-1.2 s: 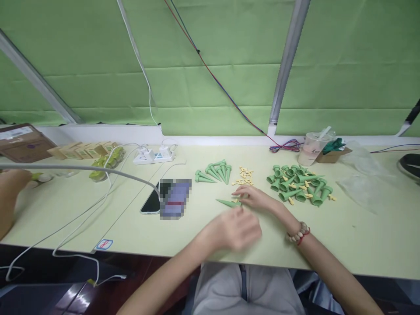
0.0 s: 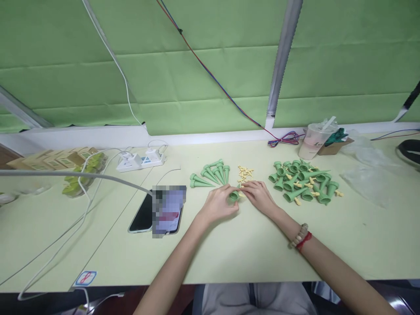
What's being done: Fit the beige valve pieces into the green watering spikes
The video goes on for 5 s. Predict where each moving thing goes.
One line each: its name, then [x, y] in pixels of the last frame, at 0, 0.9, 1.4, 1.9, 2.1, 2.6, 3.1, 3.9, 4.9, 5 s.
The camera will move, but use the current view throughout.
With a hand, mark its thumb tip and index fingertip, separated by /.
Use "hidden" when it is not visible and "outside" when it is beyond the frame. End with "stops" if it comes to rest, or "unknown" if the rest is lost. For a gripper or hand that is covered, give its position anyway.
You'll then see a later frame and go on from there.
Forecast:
green watering spike: [234, 196] [233, 200] [237, 194] [236, 193] [235, 190] [235, 190] [236, 191] [236, 190] [238, 192] [244, 195]
small beige valve pin: [241, 186] [247, 189] [247, 192] [246, 193] [245, 193] [243, 193] [242, 196] [242, 195] [245, 198] hidden
left hand: [235, 202]/[241, 192] [233, 183]/[236, 194] [240, 198]/[239, 195] [239, 195]/[238, 193] [238, 193]/[238, 191] [239, 193]/[238, 191] [239, 194]/[239, 191] [240, 193]/[239, 193] [238, 195]/[238, 191] [239, 197]/[241, 194]
right hand: [244, 191]/[239, 191] [246, 191]/[244, 188] [246, 192]/[247, 204] [246, 191]/[249, 208] [246, 192]/[245, 204] [244, 194]/[245, 205] [243, 195]/[243, 205] [244, 197]/[247, 207] [243, 198]/[238, 192] [241, 201]/[237, 187]

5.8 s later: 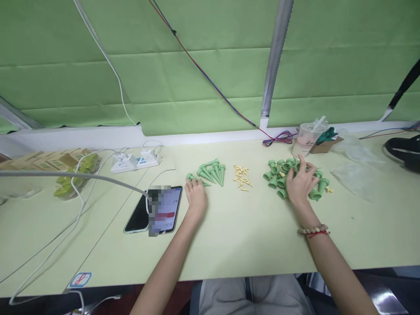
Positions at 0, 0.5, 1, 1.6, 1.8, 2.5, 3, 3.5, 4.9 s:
green watering spike: [199, 184] [224, 191] [230, 184] [236, 199] [234, 194] [230, 189] [231, 192] [232, 197] [235, 200]
left hand: [197, 190]/[200, 179] [214, 194]/[223, 182] [225, 183]/[227, 182] [228, 182]/[232, 196] [228, 181]/[229, 192] [222, 180]/[224, 188] [225, 184]/[225, 189] [226, 185]/[226, 190] [231, 185]/[229, 191]
right hand: [292, 168]/[298, 157] [280, 172]/[284, 164] [250, 188]/[246, 180] [249, 189]/[245, 183] [248, 189]/[245, 176] [247, 190]/[244, 185] [249, 189]/[244, 183] [238, 201]/[234, 195] [246, 183]/[244, 181]

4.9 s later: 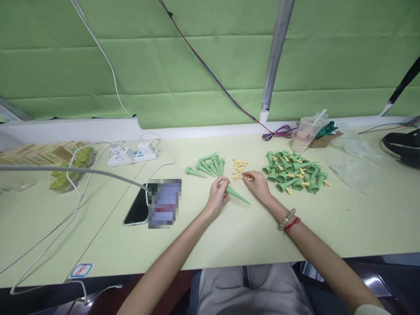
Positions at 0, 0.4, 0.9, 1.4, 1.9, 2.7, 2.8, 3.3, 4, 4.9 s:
green watering spike: [234, 192] [229, 187] [226, 192] [227, 193] [228, 193] [226, 195] [227, 195] [235, 187] [223, 176] [222, 179]
left hand: [230, 179]/[228, 185] [223, 175]/[221, 182] [222, 177]/[222, 181] [224, 178]/[224, 182] [226, 178]/[226, 184] [223, 177]/[228, 181] [226, 177]/[230, 183] [230, 177]/[229, 180] [220, 175]/[216, 169] [223, 175]/[222, 173]
right hand: [244, 177]/[242, 175] [248, 173]/[243, 169] [246, 181]/[243, 180] [239, 181]/[236, 177] [245, 172]/[241, 169] [244, 182]/[242, 180] [243, 183]/[242, 181] [243, 179]/[239, 176] [238, 180]/[239, 179] [238, 182]/[237, 182]

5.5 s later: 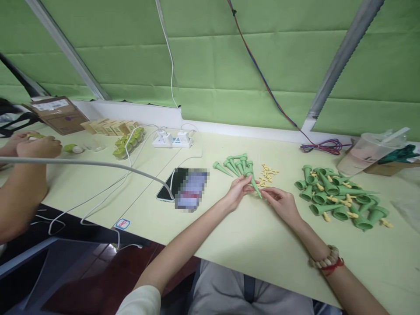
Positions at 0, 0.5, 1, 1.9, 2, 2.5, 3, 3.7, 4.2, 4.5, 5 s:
green watering spike: [253, 183] [253, 182] [258, 185] [259, 185] [260, 185] [257, 185] [258, 191] [258, 193] [254, 187] [256, 193] [254, 189]
beige T-shaped valve piece: [261, 190] [265, 188] [269, 184] [273, 184] [273, 183] [273, 182] [266, 191] [265, 192] [257, 193] stops
left hand: [253, 176]/[252, 177] [257, 182]/[252, 178] [266, 188]/[258, 171] [266, 190]/[261, 180] [266, 191]/[261, 180] [267, 190]/[260, 177] [273, 201]/[263, 178] [270, 200]/[262, 178] [254, 177]/[257, 187] [254, 185]/[259, 191] [252, 179]/[257, 187]
right hand: [262, 192]/[261, 193] [266, 190]/[266, 190] [270, 186]/[268, 184] [272, 185]/[270, 181] [272, 185]/[270, 181] [275, 183]/[272, 179] [268, 188]/[266, 187] [267, 190]/[265, 190] [259, 197]/[253, 196] [259, 194]/[262, 212] [257, 198]/[255, 202]

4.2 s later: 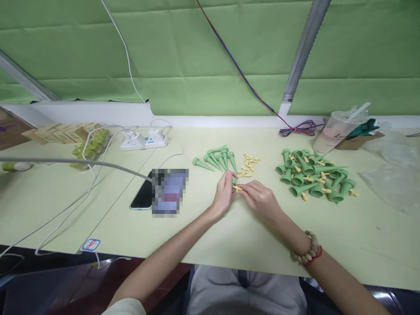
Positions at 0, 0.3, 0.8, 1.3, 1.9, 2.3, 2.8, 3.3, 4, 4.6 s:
green watering spike: [234, 182] [236, 188] [233, 185] [237, 185] [238, 185] [237, 185] [237, 188] stops
beige T-shaped valve piece: [238, 188] [238, 194] [238, 190] [240, 193] [239, 191] [240, 190] [239, 194] [239, 192] [242, 196] [240, 192]
left hand: [233, 172]/[238, 181] [233, 181]/[239, 185] [230, 174]/[237, 181] [235, 179]/[240, 182] [236, 178]/[241, 183] [233, 174]/[241, 182] [233, 179]/[240, 184] [236, 177]/[242, 185] [236, 186]/[245, 183] [233, 181]/[244, 180]
right hand: [240, 192]/[235, 191] [239, 189]/[244, 207] [238, 193]/[238, 197] [239, 184]/[245, 204] [240, 188]/[246, 200] [239, 192]/[244, 202] [239, 189]/[243, 206] [239, 191]/[242, 203] [240, 192]/[248, 203] [239, 196]/[245, 206]

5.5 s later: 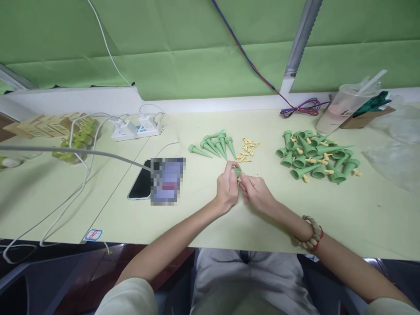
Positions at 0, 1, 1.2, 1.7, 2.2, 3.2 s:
green watering spike: [237, 174] [235, 172] [236, 173] [234, 170] [232, 170] [229, 170]
beige T-shaped valve piece: [239, 181] [238, 181] [238, 180] [240, 178] [238, 176] [234, 172]
right hand: [239, 175]/[246, 190] [236, 173]/[244, 190] [237, 173]/[244, 189] [234, 182]/[240, 190] [241, 177]/[242, 167] [245, 170]/[239, 163]

